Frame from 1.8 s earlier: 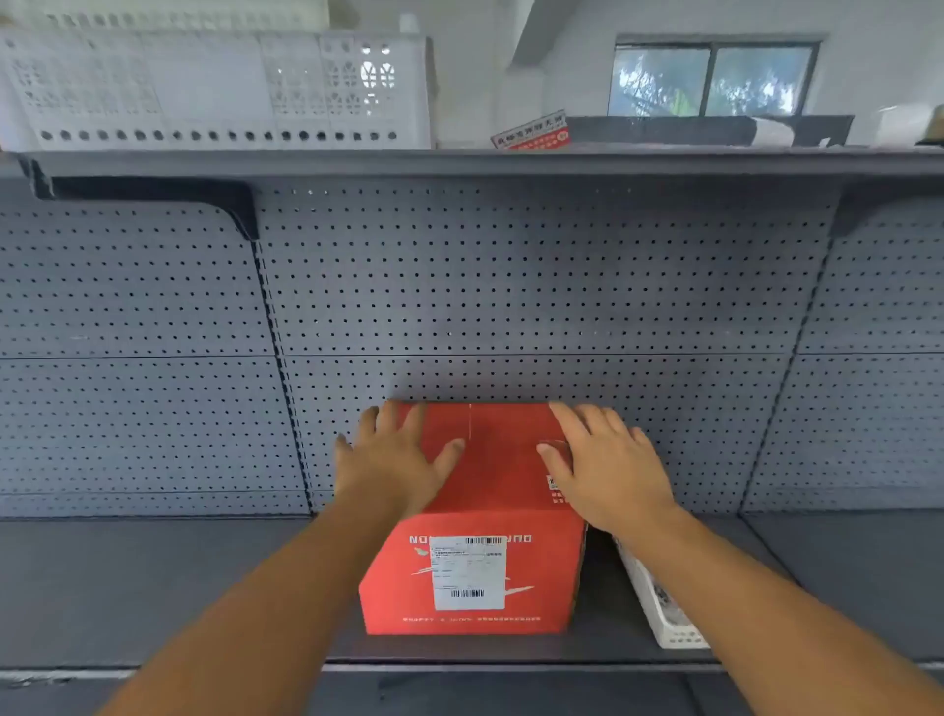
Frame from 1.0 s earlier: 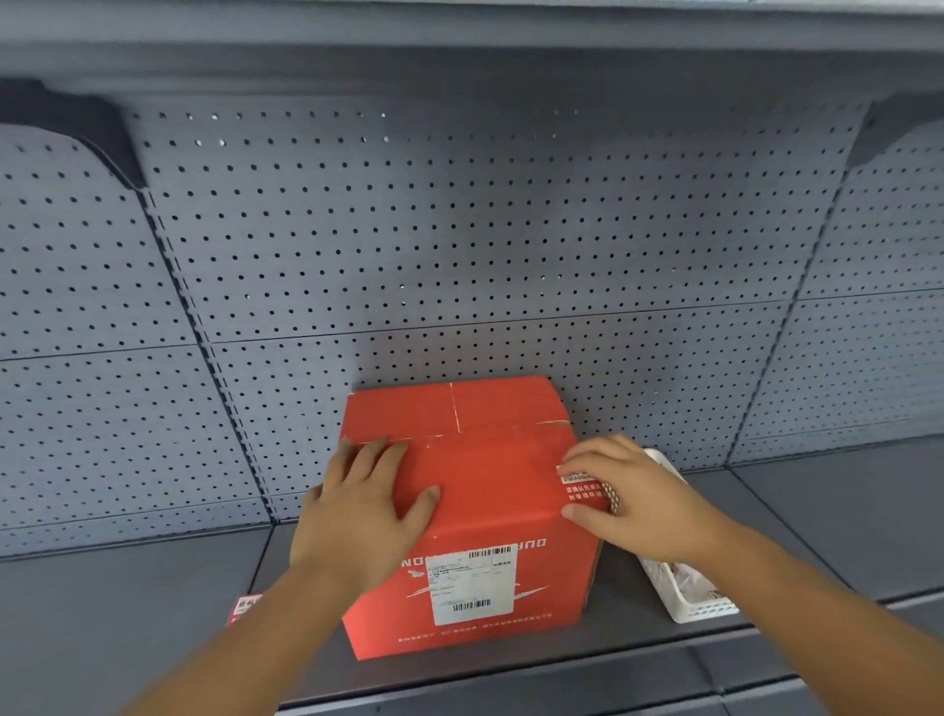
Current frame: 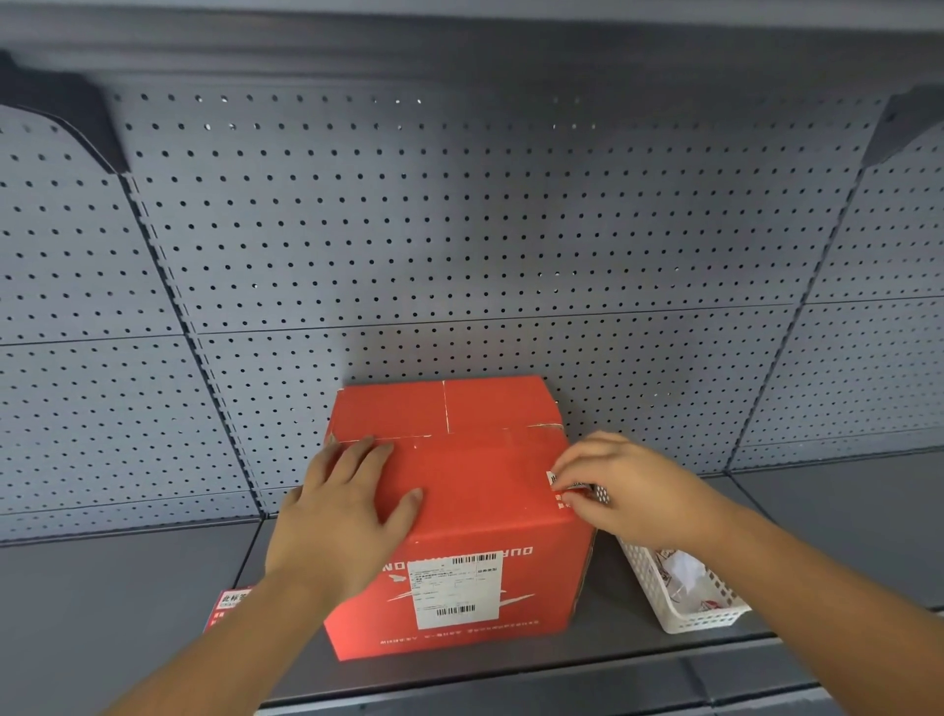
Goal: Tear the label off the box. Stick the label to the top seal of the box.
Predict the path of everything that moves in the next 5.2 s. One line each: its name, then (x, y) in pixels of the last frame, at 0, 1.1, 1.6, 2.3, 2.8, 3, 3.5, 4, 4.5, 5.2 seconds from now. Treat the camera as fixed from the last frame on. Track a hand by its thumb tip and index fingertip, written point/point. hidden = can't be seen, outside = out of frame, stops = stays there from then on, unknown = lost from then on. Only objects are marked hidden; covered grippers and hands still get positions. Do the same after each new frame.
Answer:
red and white sticker label: (572, 490) (570, 496) (553, 480) (571, 493) (570, 488) (574, 486) (610, 481) (625, 495) (637, 447) (488, 408)
left hand: (418, 486)/(391, 439) (416, 486)/(388, 441) (416, 487)/(389, 441) (417, 489)/(390, 443) (418, 488)/(389, 444) (418, 489)/(389, 443) (418, 488)/(390, 443) (418, 488)/(390, 442) (420, 486)/(391, 441) (478, 425)/(477, 439)
right hand: (562, 498)/(552, 489) (559, 506)/(570, 503) (568, 512)/(580, 513) (563, 508)/(574, 506) (584, 493)/(596, 510) (592, 492)/(597, 507) (641, 480)/(646, 499) (664, 496)/(675, 518) (638, 447)/(641, 468) (478, 450)/(491, 449)

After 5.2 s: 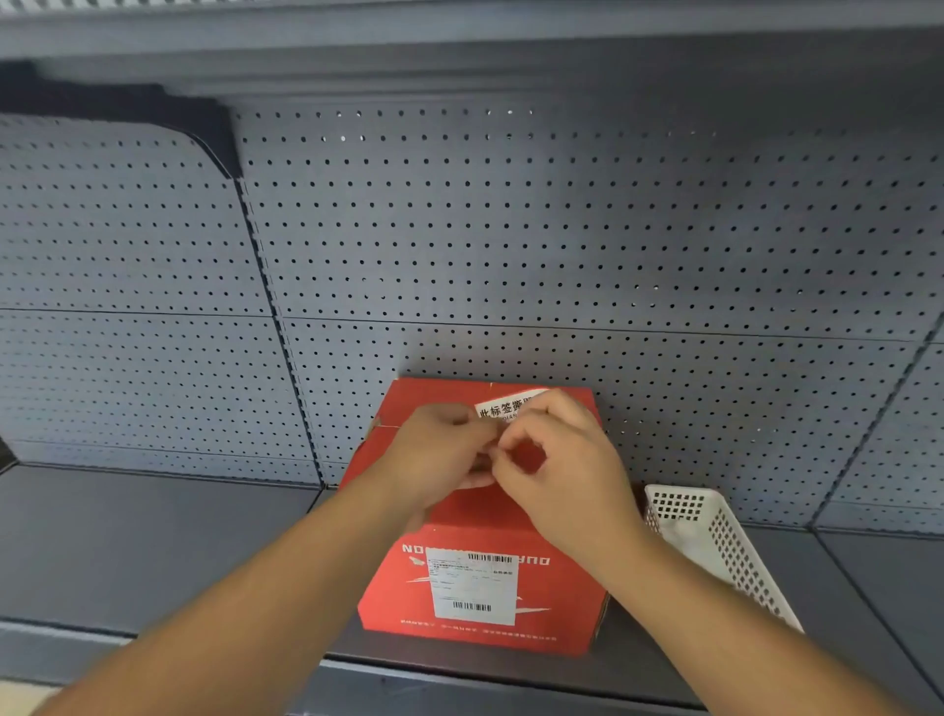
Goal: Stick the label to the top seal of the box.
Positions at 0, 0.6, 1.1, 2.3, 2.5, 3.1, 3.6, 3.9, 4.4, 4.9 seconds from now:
red and white sticker label: (509, 412) (490, 393) (489, 421) (489, 434) (487, 433) (488, 431) (485, 426) stops
left hand: (502, 428)/(499, 442) (462, 370)/(467, 398) (465, 402)/(440, 428) (458, 417)/(447, 421) (451, 417)/(468, 409) (467, 440)/(470, 414) (472, 455)/(493, 432) (452, 442)/(456, 449) (452, 447)/(456, 450) (471, 458)/(490, 412)
right hand: (498, 452)/(508, 453) (513, 387)/(521, 421) (512, 406)/(525, 433) (517, 426)/(523, 423) (523, 423)/(516, 413) (494, 444)/(516, 404) (495, 453)/(491, 417) (510, 457)/(511, 428) (502, 461)/(507, 440) (474, 455)/(490, 411)

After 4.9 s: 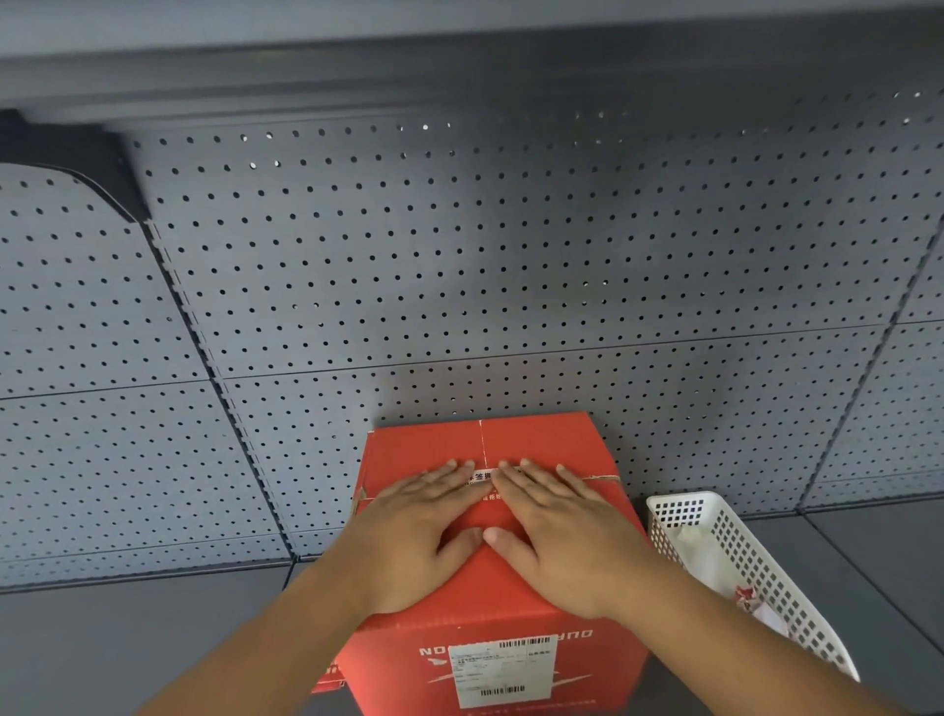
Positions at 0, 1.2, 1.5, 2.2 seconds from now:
left hand: (484, 523)/(494, 463) (451, 524)/(444, 529) (452, 546)/(445, 512) outside/(360, 671)
right hand: (490, 523)/(493, 461) (549, 543)/(558, 533) (550, 565)/(545, 520) outside/(535, 685)

